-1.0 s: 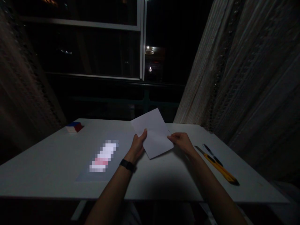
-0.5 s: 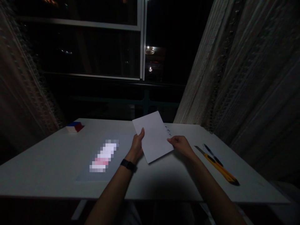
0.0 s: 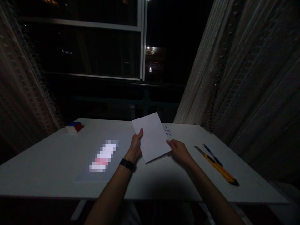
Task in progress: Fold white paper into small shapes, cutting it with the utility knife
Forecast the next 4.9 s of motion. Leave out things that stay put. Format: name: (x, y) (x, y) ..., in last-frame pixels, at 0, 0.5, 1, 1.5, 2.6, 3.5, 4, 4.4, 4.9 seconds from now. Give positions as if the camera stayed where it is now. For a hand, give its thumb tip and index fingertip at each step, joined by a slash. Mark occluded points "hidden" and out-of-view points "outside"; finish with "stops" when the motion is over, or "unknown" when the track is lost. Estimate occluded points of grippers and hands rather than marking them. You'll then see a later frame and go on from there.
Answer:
folded white paper sheet: (152, 137) (152, 138) (152, 137) (157, 143) (160, 146) (161, 165) (160, 166) (159, 170) (159, 170)
left hand: (143, 129)/(147, 129) (143, 130)/(147, 130) (142, 129)/(147, 130) (150, 133)/(154, 134) (131, 146)/(133, 142) (149, 137)/(151, 143) (153, 152)/(151, 152) (157, 157)/(153, 159) (159, 153)/(157, 156)
right hand: (168, 141)/(169, 149) (168, 144)/(169, 153) (170, 148)/(173, 155) (166, 140)/(165, 138) (166, 144)/(165, 144) (167, 155)/(174, 158) (165, 155)/(172, 155) (163, 157)/(165, 158) (164, 155)/(164, 156)

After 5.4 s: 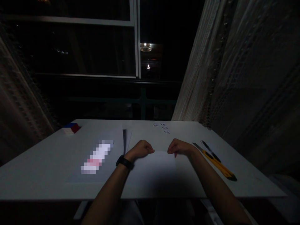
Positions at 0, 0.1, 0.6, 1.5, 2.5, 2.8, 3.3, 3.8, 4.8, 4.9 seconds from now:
folded white paper sheet: (152, 167) (152, 167) (157, 164) (171, 164) (160, 165) (159, 167) (158, 166) (157, 164) (170, 163) (172, 163)
right hand: (169, 154)/(168, 155) (173, 153)/(173, 155) (161, 147)/(162, 148) (173, 144)/(174, 145) (162, 149)/(161, 146) (159, 151)/(156, 152) (173, 150)/(172, 152) (165, 143)/(165, 143) (172, 142)/(173, 143) (173, 142)/(174, 143)

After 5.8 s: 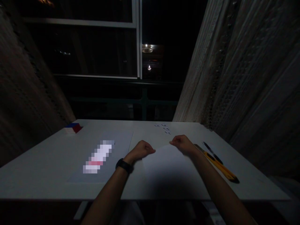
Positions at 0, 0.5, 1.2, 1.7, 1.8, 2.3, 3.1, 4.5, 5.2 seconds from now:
folded white paper sheet: (165, 165) (161, 144) (155, 141) (155, 142) (155, 143) (155, 148) (156, 140) (159, 136) (161, 156)
left hand: (156, 151)/(153, 154) (149, 137)/(148, 139) (147, 135)/(148, 139) (146, 135)/(147, 137) (147, 135)/(147, 136) (150, 138)/(149, 135) (146, 133)/(150, 134) (146, 133)/(145, 129) (150, 146)/(148, 149)
right hand: (170, 142)/(173, 145) (179, 132)/(175, 133) (165, 143)/(164, 148) (166, 142)/(165, 148) (166, 144)/(166, 149) (166, 142)/(169, 149) (162, 131)/(167, 128) (165, 132)/(164, 130) (177, 146)/(179, 150)

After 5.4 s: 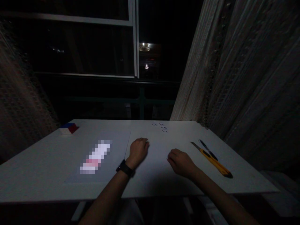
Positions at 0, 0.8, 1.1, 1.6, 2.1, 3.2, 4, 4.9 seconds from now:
yellow utility knife: (213, 161) (213, 161) (213, 161) (213, 161) (213, 161) (213, 161) (213, 161) (202, 149)
left hand: (150, 144)/(149, 143) (165, 162)/(170, 154) (165, 160)/(171, 153) (165, 159)/(170, 153) (165, 161)/(168, 153) (165, 160)/(167, 151) (165, 160)/(167, 151) (161, 153)/(158, 144)
right hand: (170, 160)/(171, 161) (178, 154)/(178, 155) (177, 156)/(177, 157) (169, 165)/(167, 165) unknown

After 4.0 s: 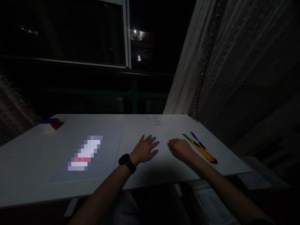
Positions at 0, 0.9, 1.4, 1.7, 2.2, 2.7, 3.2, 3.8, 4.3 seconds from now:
yellow utility knife: (202, 150) (192, 140) (176, 136) (176, 136) (179, 138) (173, 139) (181, 151) (182, 156) (179, 159)
left hand: (158, 151)/(160, 143) (154, 146)/(151, 137) (153, 146)/(152, 139) (153, 146)/(152, 137) (153, 143)/(153, 134) (151, 142)/(154, 134) (151, 140)/(150, 133) (165, 155)/(167, 146) (165, 154)/(167, 145)
right hand: (172, 145)/(173, 146) (192, 142)/(195, 143) (173, 127)/(170, 132) (174, 127)/(170, 132) (177, 129)/(173, 133) (171, 142)/(172, 140) (179, 155)/(176, 150) (179, 158)/(176, 153) (176, 161)/(173, 156)

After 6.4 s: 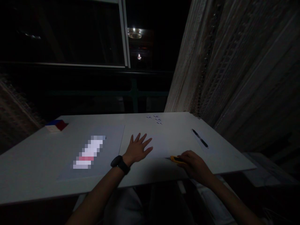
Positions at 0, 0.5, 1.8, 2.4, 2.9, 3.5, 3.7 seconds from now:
yellow utility knife: (180, 161) (179, 160) (174, 162) (168, 162) stops
right hand: (180, 163)/(177, 158) (178, 162)/(175, 158) (176, 164)/(173, 161) (170, 163)/(170, 164) (168, 164)/(166, 162) stops

